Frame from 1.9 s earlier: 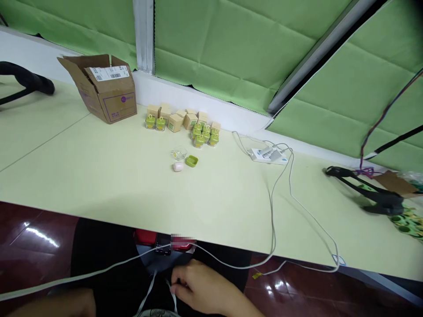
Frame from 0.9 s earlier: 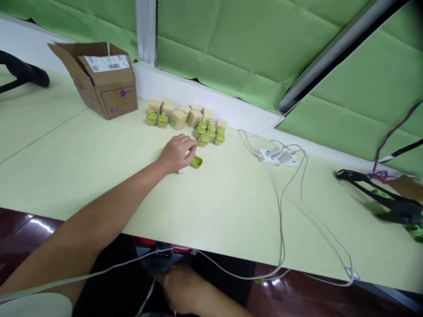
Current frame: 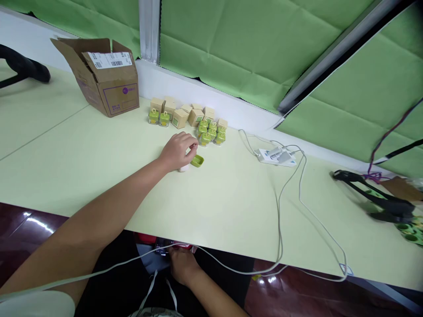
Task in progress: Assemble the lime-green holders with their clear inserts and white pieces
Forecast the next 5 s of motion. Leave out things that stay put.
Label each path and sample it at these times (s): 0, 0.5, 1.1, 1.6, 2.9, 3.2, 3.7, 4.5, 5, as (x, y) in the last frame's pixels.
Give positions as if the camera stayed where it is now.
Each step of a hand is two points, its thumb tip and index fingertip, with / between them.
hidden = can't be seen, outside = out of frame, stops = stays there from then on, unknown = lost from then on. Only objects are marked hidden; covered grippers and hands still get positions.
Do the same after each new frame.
left hand: (195, 146)/(196, 149) (195, 147)/(196, 150) (191, 147)/(193, 149) (196, 152)/(198, 153) (194, 158)/(206, 148) (194, 158)/(207, 147) (194, 161)/(210, 145) (195, 162)/(210, 151) (195, 163)/(210, 155)
right hand: (176, 266)/(168, 249) (175, 266)/(168, 255) (211, 150)/(207, 150) (203, 163)/(202, 160) (209, 144)/(211, 150) (211, 146)/(212, 147) (203, 154)/(201, 153) (200, 157)/(194, 158) (198, 156)/(195, 156)

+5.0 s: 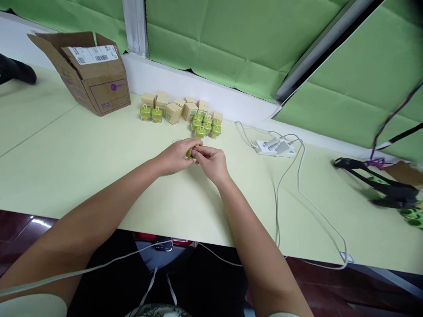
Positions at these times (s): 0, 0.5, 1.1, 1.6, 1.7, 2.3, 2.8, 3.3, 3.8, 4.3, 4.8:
lime-green holder lid: (190, 153) (191, 154) (195, 153) (197, 155) (197, 155) (200, 149) (200, 149) (189, 130) (181, 127) (185, 137) (191, 145)
white rounded piece: (177, 163) (177, 163) (177, 163) (177, 163) (177, 163) (177, 163) (177, 163) (177, 163) (178, 161) (205, 141) (199, 144)
small white loop insert: hidden hidden hidden hidden hidden hidden hidden hidden (174, 133) (179, 140) (183, 147)
left hand: (189, 159)/(204, 149) (189, 158)/(205, 150) (195, 159)/(211, 146) (194, 162)/(213, 151) (194, 162)/(213, 152) (202, 158)/(208, 141) (202, 158)/(210, 143) (195, 139)/(193, 119) (186, 134)/(183, 116) (187, 144)/(190, 127) (190, 152)/(198, 137)
right hand: (191, 151)/(189, 152) (193, 150)/(196, 153) (193, 148)/(194, 150) (194, 153)/(194, 153) (193, 154)/(194, 154) (196, 148)/(197, 149) (197, 146)/(198, 150) (194, 146)/(195, 154) (173, 166)/(177, 160) (200, 141)/(204, 137) (197, 144)/(199, 139)

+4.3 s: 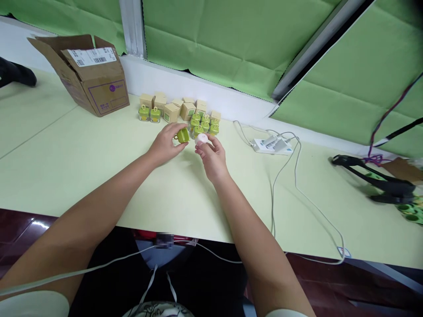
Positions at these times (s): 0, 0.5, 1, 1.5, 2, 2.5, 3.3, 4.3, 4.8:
lime-green holder lid: (183, 136) (188, 144) stops
white rounded piece: (202, 139) (196, 142) (196, 143) (195, 143) (196, 143) (196, 143) (196, 143) (196, 143) (193, 142)
small white loop insert: (177, 139) (181, 146) (181, 145) (181, 146) (181, 147) (181, 147) (182, 147) hidden hidden
left hand: (185, 142)/(188, 126) (188, 150)/(195, 136) (187, 150)/(195, 136) (186, 149)/(197, 137) (187, 149)/(197, 137) (190, 149)/(197, 137) (193, 149)/(198, 137) (191, 151)/(198, 139) (191, 149)/(197, 136)
right hand: (197, 139)/(202, 136) (194, 142)/(197, 138) (196, 143)/(195, 138) (193, 145)/(192, 137) (193, 145)/(195, 137) (193, 144)/(197, 141) (193, 144)/(195, 139) (193, 142)/(192, 142) (199, 136)/(198, 140)

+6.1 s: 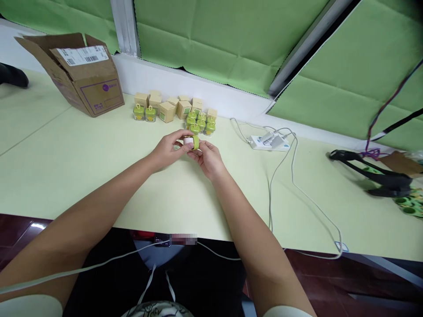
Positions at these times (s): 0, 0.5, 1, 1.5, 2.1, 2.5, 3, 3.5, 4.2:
lime-green holder lid: (196, 142) (199, 141) (204, 139) (204, 139) (201, 139) (191, 143) (185, 147) (183, 148) (176, 140)
white rounded piece: (188, 142) (192, 140) (197, 138) (197, 138) (194, 139) (184, 144) (181, 148) hidden hidden
clear plastic cup: hidden hidden (171, 141) (176, 141) (179, 146) (180, 148) (180, 149) (179, 150) (173, 145)
small white loop insert: hidden hidden hidden hidden hidden (199, 142) (194, 143) (190, 144) hidden
left hand: (194, 146)/(195, 136) (188, 141)/(189, 134) (180, 145)/(176, 134) (185, 149)/(180, 133) (186, 154)/(183, 143) (188, 155)/(187, 144) (187, 155)/(187, 145) (186, 154)/(186, 145) (181, 145)/(179, 137)
right hand: (194, 138)/(195, 143) (198, 138)/(198, 141) (204, 137)/(204, 141) (205, 135)/(205, 142) (203, 134)/(202, 141) (196, 136)/(196, 144) (189, 141)/(189, 147) (185, 143)/(188, 148) (182, 143)/(187, 144)

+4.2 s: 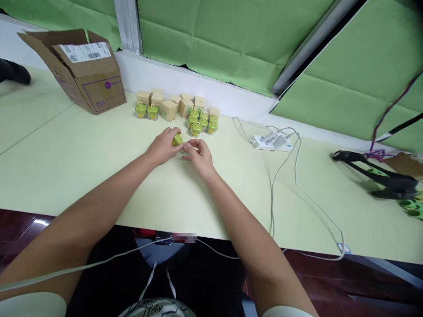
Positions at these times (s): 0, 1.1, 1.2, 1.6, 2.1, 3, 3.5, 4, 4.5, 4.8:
lime-green holder lid: (178, 139) (156, 125) (156, 125) (154, 122) (160, 122) (165, 112) stops
clear plastic cup: (175, 144) (155, 131) (156, 131) (153, 128) (160, 128) (164, 118) stops
small white loop insert: hidden (156, 120) (156, 120) (154, 117) (160, 116) (162, 109) (163, 105) stops
left hand: (183, 144)/(181, 136) (158, 132)/(158, 121) (158, 132)/(157, 121) (156, 130)/(156, 119) (160, 129)/(160, 117) (164, 121)/(162, 108) (160, 115)/(155, 107) (172, 128)/(171, 123) (182, 132)/(181, 122) (200, 137)/(197, 125)
right hand: (185, 142)/(189, 143) (188, 145)/(188, 148) (188, 146)/(188, 148) (186, 147)/(187, 149) (187, 148)/(187, 150) (187, 148)/(186, 151) (187, 149)/(185, 151) (187, 149)/(186, 152) (188, 146)/(188, 149) (209, 139)/(208, 141)

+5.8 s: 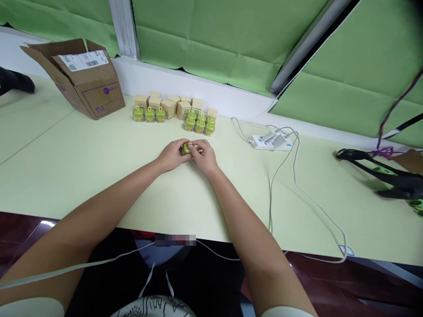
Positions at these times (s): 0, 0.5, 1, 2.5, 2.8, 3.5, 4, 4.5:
lime-green holder lid: (188, 147) (197, 143) (193, 144) hidden hidden hidden hidden hidden
clear plastic cup: (183, 150) (178, 144) (173, 138) stops
left hand: (192, 155)/(191, 148) (184, 152)/(183, 142) (190, 147)/(192, 136) (188, 149)/(196, 141) stops
right hand: (189, 145)/(187, 144) (203, 137)/(200, 141) (193, 144)/(194, 141) (188, 138)/(186, 138) (189, 139)/(186, 139) (188, 141)/(185, 140) (188, 146)/(186, 145) (191, 145)/(188, 142)

